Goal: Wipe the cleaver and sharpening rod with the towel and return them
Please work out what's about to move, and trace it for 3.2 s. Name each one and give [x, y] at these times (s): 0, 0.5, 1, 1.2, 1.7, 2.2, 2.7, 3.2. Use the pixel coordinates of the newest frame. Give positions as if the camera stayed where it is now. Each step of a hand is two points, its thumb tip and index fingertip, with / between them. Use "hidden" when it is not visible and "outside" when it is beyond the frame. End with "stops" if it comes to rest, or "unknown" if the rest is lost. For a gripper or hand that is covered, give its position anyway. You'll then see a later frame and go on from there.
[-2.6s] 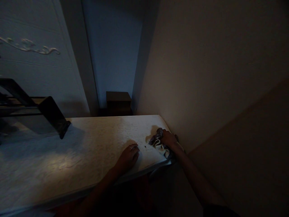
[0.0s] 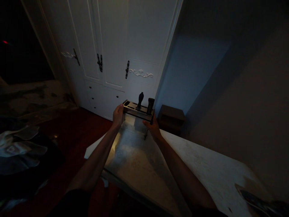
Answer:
metal knife rack with black-handled tools: [137, 119] [160, 123] [206, 140] [227, 148] [250, 159] [259, 163] [257, 162] [257, 162]
left hand: [122, 104]/[126, 107] [149, 107]/[151, 109] [203, 127]/[198, 122] [219, 134]/[210, 128] [243, 146]/[230, 137] [254, 153]/[238, 141] [225, 147]/[223, 148] [178, 146]/[176, 146]

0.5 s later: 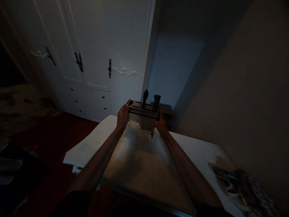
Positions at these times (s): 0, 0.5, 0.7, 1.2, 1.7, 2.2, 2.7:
metal knife rack with black-handled tools: [142, 119] [184, 129] [201, 134] [219, 141] [225, 143] [222, 142] [222, 142]
left hand: [128, 105]/[131, 106] [178, 118]/[175, 114] [191, 123]/[185, 118] [210, 130]/[202, 124] [219, 135]/[208, 127] [198, 133]/[197, 135] [160, 138]/[159, 139]
right hand: [152, 119]/[156, 108] [202, 132]/[201, 119] [219, 138]/[217, 126] [238, 145]/[236, 136] [242, 145]/[243, 138] [256, 149]/[263, 148] [177, 144]/[177, 141]

